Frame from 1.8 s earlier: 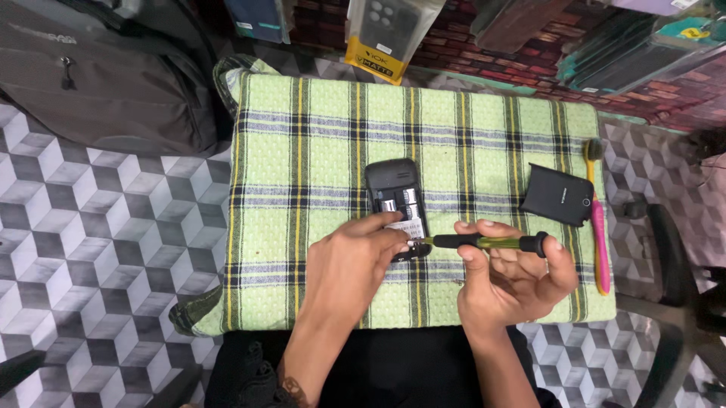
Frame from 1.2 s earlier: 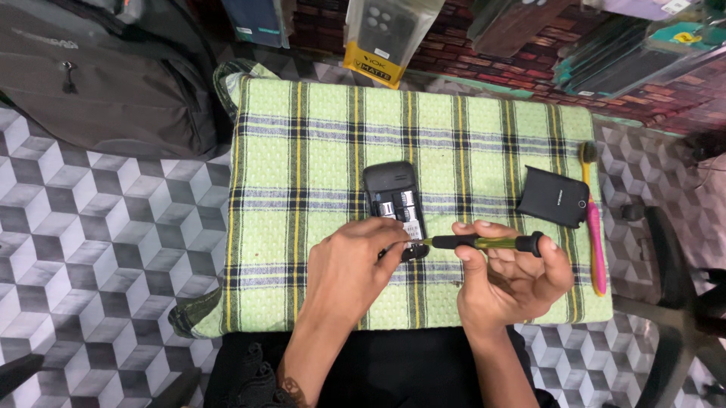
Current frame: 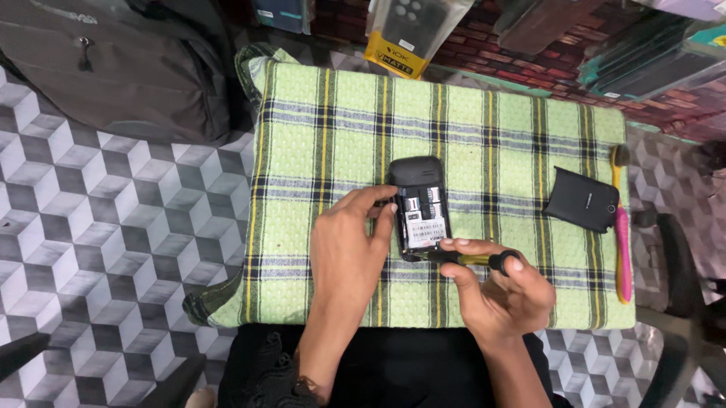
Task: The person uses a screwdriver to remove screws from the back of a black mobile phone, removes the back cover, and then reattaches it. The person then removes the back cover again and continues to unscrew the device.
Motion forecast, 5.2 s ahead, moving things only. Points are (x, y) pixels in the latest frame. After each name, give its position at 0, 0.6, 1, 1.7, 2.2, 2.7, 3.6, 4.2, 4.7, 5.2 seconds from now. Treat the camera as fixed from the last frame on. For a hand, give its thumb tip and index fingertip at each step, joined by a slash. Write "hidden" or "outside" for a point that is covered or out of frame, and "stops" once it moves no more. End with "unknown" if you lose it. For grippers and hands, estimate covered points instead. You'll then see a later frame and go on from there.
green and black screwdriver: (467, 258) (465, 260) (462, 263) (454, 258) (451, 262) (501, 262) (513, 269) (506, 269) stops
left hand: (389, 208)/(390, 190) (389, 210)/(389, 191) (390, 211)/(388, 192) (390, 210)/(391, 194) (389, 209)/(389, 195) (418, 245)/(420, 232) (424, 246)/(428, 241) (423, 252)/(429, 243) stops
right hand: (445, 269)/(506, 256) (448, 266)/(505, 257) (443, 271)/(502, 261) (428, 280)/(472, 245) (423, 273)/(470, 261) (466, 260)/(557, 275) (477, 262)/(579, 281) (471, 269)/(566, 279) (478, 266)/(573, 268) (478, 264)/(583, 269)

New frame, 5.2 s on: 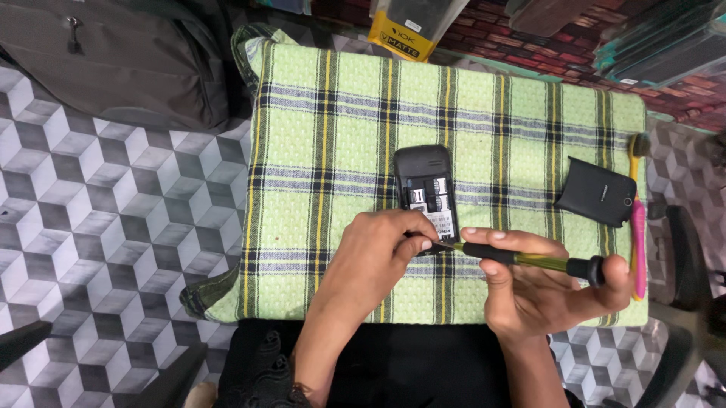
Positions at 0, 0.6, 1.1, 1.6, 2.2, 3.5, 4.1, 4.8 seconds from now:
green and black screwdriver: (521, 258) (523, 259) (529, 263) (528, 262) (529, 261) (524, 255) (542, 227) (478, 247)
left hand: (427, 244)/(434, 237) (428, 246)/(435, 239) (429, 246)/(436, 241) (432, 245)/(439, 239) (435, 240)/(437, 230) (427, 228)/(424, 212) (445, 266)/(432, 214) (345, 174)/(316, 144)
right hand: (488, 256)/(604, 265) (490, 257)/(602, 262) (496, 257)/(611, 267) (496, 256)/(613, 269) (495, 256)/(612, 267) (496, 252)/(613, 259) (503, 222)/(627, 222) (450, 248)/(524, 226)

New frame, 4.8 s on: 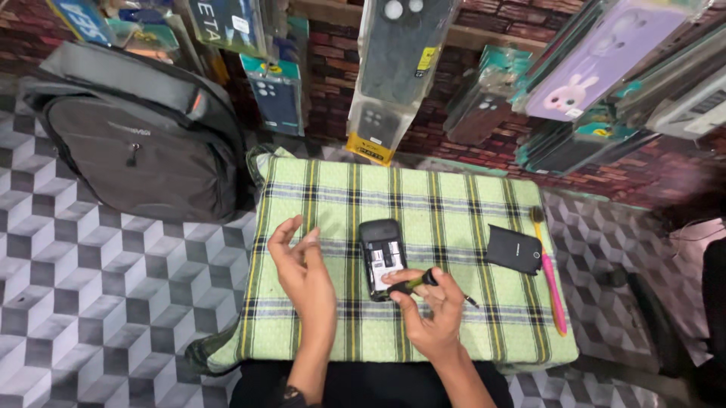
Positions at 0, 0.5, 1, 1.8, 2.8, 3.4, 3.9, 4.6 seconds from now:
green and black screwdriver: (412, 283) (409, 280) (400, 289) (397, 298) (402, 296) (400, 295) (403, 285) (397, 286)
left hand: (314, 234)/(294, 215) (321, 216)/(314, 200) (309, 204)/(304, 192) (341, 215)/(341, 203) stops
right hand: (397, 289)/(435, 262) (396, 288)/(429, 261) (393, 298)/(414, 278) (395, 305)/(409, 288) (384, 303)/(420, 283) (384, 304)/(413, 288) (399, 306)/(423, 285) (391, 297)/(413, 275)

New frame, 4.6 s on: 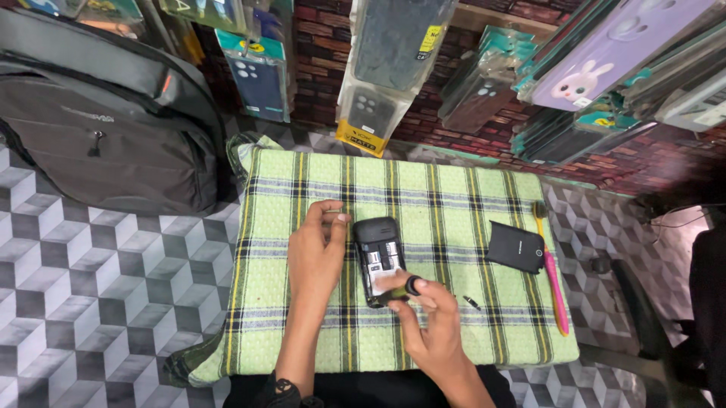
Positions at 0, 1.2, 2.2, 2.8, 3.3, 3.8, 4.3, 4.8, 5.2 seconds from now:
green and black screwdriver: (398, 291) (518, 285) (513, 269) (516, 273) (519, 278) (516, 279) (513, 280) (510, 283) (506, 284)
left hand: (341, 215)/(337, 205) (389, 236)/(391, 229) (429, 257)/(416, 257) (432, 255)/(441, 256) (435, 259)/(443, 261) (433, 260)/(441, 264) (431, 261)/(439, 264) stops
right hand: (391, 302)/(415, 280) (497, 273)/(557, 292) (509, 266)/(580, 276) (509, 267)/(580, 283) (512, 272)/(585, 290) (506, 274)/(577, 287) (501, 275)/(572, 287) (499, 278)/(569, 292) (491, 279)/(562, 287)

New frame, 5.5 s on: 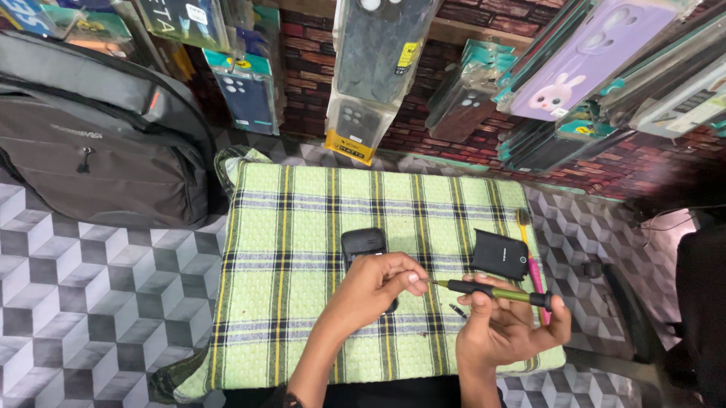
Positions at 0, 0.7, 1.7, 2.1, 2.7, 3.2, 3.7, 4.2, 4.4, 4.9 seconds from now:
green and black screwdriver: (492, 291) (502, 293) (409, 312) (401, 308) (395, 309) (396, 310) (391, 311) (397, 308) stops
left hand: (417, 274)/(424, 276) (420, 278)/(429, 277) (321, 208)/(344, 210) stops
right hand: (479, 287)/(550, 296) (491, 289)/(564, 303) (391, 320)/(431, 305) (385, 317)/(422, 302) (381, 318)/(416, 302) (381, 319)/(416, 303) (378, 319)/(410, 303) (390, 315)/(415, 303) (381, 316)/(415, 299) (390, 316)/(413, 301)

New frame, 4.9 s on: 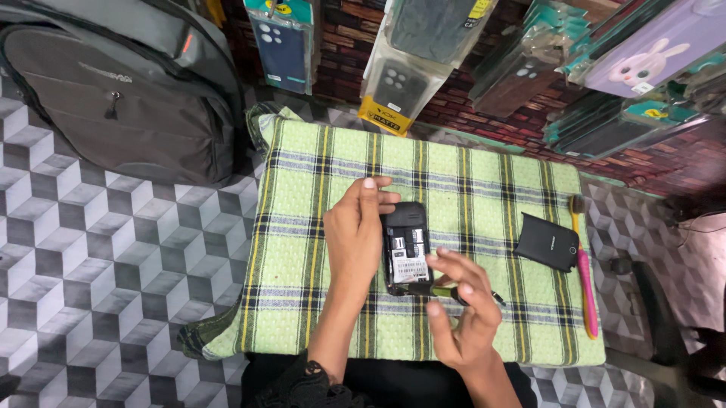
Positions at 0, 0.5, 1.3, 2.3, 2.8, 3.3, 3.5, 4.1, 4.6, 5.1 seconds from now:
green and black screwdriver: (439, 291) (438, 288) (430, 285) (431, 286) (433, 292) (431, 282) (433, 288) (429, 283) (598, 274) (597, 275)
left hand: (367, 179)/(389, 182) (366, 179)/(388, 182) (365, 178)/(387, 180) (362, 179)/(383, 179) (362, 179)/(383, 179) (362, 178)/(382, 178) (361, 177)/(382, 178) (361, 178)/(380, 179) (469, 278)/(474, 267) (457, 290)/(471, 285)
right hand: (427, 298)/(461, 286) (413, 296)/(463, 276) (423, 294)/(458, 276) (426, 292)/(450, 283) (406, 302)/(454, 279) (424, 292)/(453, 277) (421, 293)/(455, 280) (411, 286)/(450, 277) (597, 266)/(673, 303) (599, 268)/(672, 297)

